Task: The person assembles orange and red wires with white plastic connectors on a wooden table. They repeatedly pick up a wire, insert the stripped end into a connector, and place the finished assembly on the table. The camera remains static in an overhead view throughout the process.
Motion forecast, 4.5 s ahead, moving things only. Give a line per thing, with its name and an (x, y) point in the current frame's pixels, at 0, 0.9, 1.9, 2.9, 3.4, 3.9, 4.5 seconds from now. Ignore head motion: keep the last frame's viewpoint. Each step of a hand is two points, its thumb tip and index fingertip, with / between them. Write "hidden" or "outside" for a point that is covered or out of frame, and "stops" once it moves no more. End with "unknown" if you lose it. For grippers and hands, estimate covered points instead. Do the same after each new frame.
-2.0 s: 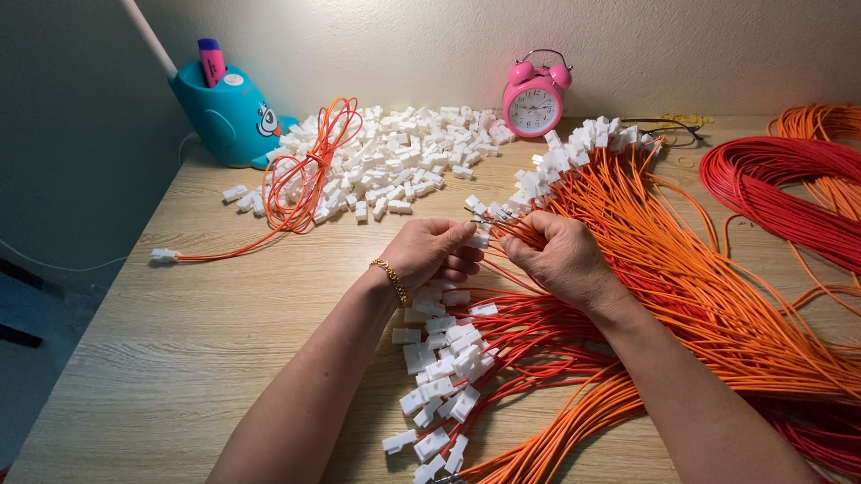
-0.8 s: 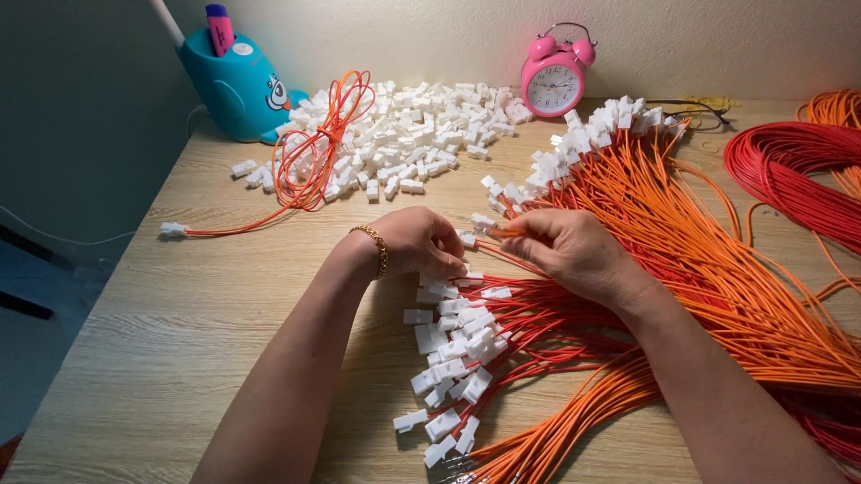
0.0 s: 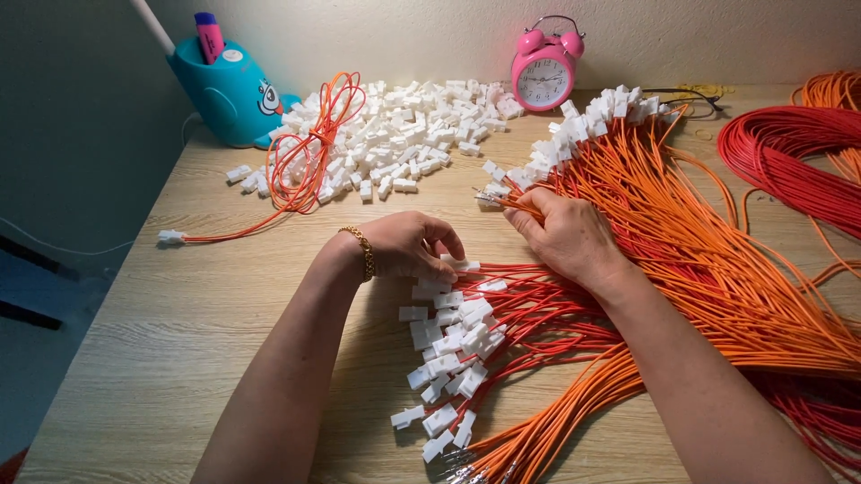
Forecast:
red wire with white connector: (465, 266) (478, 275) (472, 221) stops
left hand: (453, 281)/(458, 257) (478, 280)/(476, 275) (470, 230)/(479, 211) stops
right hand: (513, 210)/(516, 213) (513, 220)/(506, 217) (521, 221)/(522, 232) (523, 226)/(538, 245) (521, 222)/(527, 242) (514, 218)/(520, 238) (513, 222)/(516, 232)

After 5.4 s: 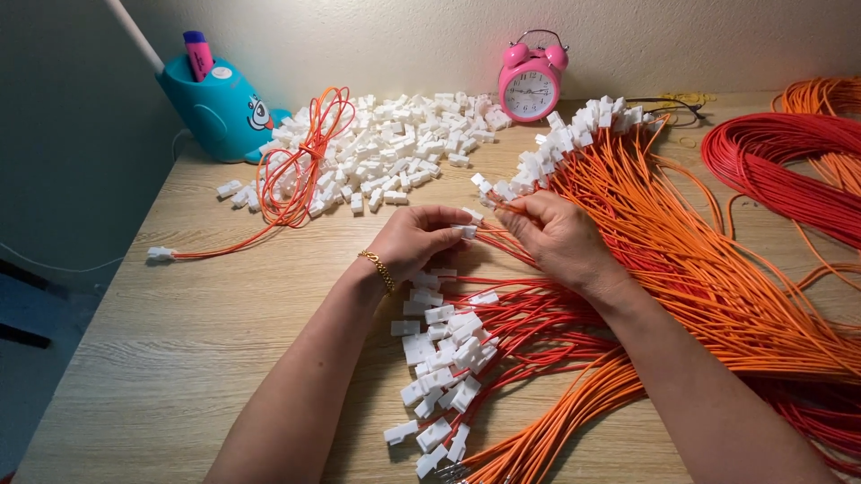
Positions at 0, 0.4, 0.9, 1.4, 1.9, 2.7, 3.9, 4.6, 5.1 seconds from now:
bunch of orange wires with metal tips: (514, 210) (489, 246) (504, 230) (507, 227) (511, 219) (516, 215) (511, 218) (521, 213) (524, 212)
red wire with white connector: (443, 273) (443, 273) (443, 273) (442, 271) (464, 232) (462, 224) (466, 225) (471, 218) (474, 219)
left hand: (463, 237)/(470, 220) (460, 238)/(461, 215) (426, 297)/(428, 268) (427, 268)/(429, 260) (460, 229)/(457, 217) (448, 221)/(458, 210) (459, 227)/(468, 208) (462, 219)/(469, 202) (465, 216)/(472, 203)
right hand: (500, 215)/(501, 217) (493, 250)/(480, 246) (502, 230)/(494, 235) (504, 231)/(496, 231) (499, 227)/(502, 223) (497, 224)/(498, 221) (495, 228)/(497, 217) (500, 223)/(506, 219) (500, 220)/(506, 227)

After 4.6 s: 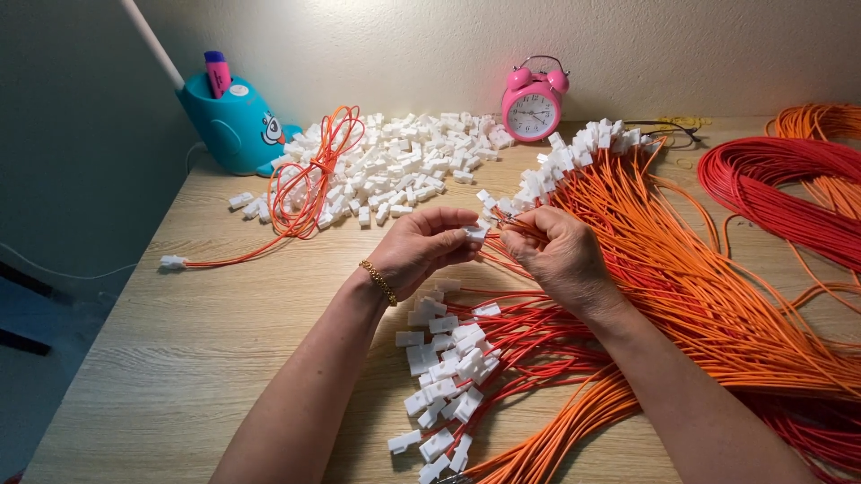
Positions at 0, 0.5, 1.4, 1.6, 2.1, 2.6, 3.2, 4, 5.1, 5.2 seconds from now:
bunch of orange wires with metal tips: (523, 229) (526, 227) (488, 258) (504, 242) (503, 246) (499, 246) (500, 241) (515, 232) (518, 238) (518, 240)
red wire with white connector: (447, 285) (447, 285) (447, 285) (447, 285) (455, 282) (476, 246) stops
left hand: (466, 233)/(473, 217) (470, 231)/(476, 217) (467, 242)/(466, 222) (460, 255)/(462, 227) (453, 281)/(455, 271) (478, 249)/(481, 232) (478, 245)/(479, 235) (461, 237)/(469, 223) (466, 226)/(473, 235) (470, 226)/(475, 237)
right hand: (503, 238)/(509, 233) (503, 235)/(509, 242) (488, 266)/(481, 265) (499, 247)/(499, 252) (491, 252)/(495, 252) (491, 248)/(495, 261) (503, 231)/(502, 260) (512, 243)/(507, 241) stops

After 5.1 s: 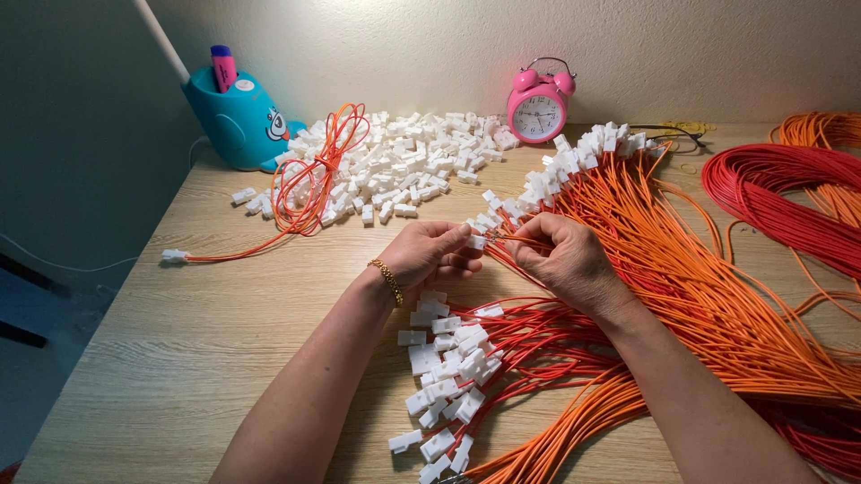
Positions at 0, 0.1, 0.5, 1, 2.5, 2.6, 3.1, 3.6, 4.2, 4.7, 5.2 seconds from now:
bunch of orange wires with metal tips: (522, 239) (523, 241) (518, 241) (514, 242) (512, 259) (513, 258) (514, 242) (511, 238) (504, 243) (513, 233) (534, 222)
red wire with white connector: hidden hidden hidden hidden (457, 297) (457, 288) (460, 245) (484, 234) (480, 242) (479, 243) (474, 233)
left hand: (470, 227)/(477, 236) (474, 226)/(478, 238) (483, 227)/(482, 239) (488, 231)/(487, 241) (461, 261)/(465, 266) (461, 258)/(466, 261) (465, 256)/(464, 239) (473, 227)/(479, 220) (478, 239)/(478, 239) (477, 236)/(477, 238) (465, 231)/(476, 220)
right hand: (510, 246)/(512, 238) (512, 248)/(511, 240) (511, 249)/(509, 242) (509, 250)/(506, 248) (507, 282)/(509, 290) (511, 275)/(512, 282) (513, 258)/(514, 270) (502, 246)/(505, 253) (497, 246)/(499, 245) (508, 236)/(516, 242) (519, 235)/(519, 236)

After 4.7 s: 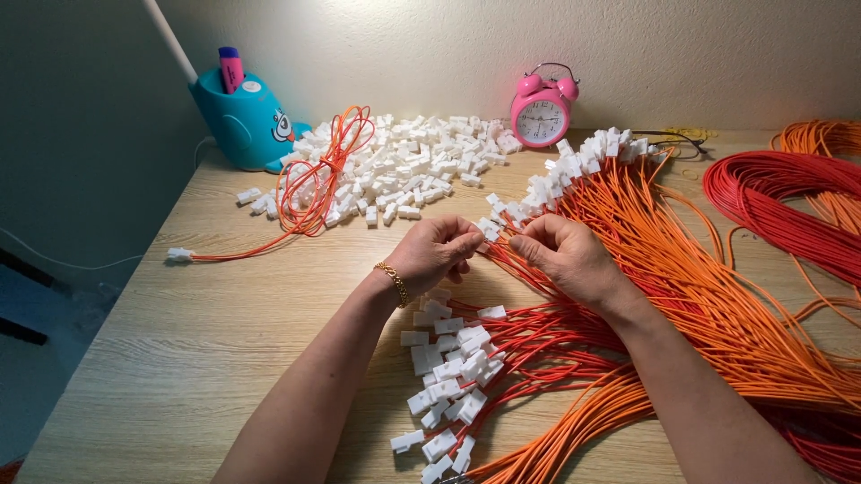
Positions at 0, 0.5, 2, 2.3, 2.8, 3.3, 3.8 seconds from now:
bunch of orange wires with metal tips: (517, 235) (538, 225) (531, 234) (532, 232) (530, 234) (531, 229) (519, 247)
left hand: (481, 238)/(480, 240) (469, 233)/(480, 222) (479, 238)/(485, 229) (481, 239)/(487, 228) (484, 241)/(489, 230) (488, 238)/(490, 225) (486, 281)/(484, 265)
right hand: (512, 238)/(519, 245) (522, 238)/(523, 239) (517, 243)/(517, 246) (518, 244)/(516, 247) (515, 243)/(514, 246) (512, 225)/(515, 228) (498, 252)/(497, 277)

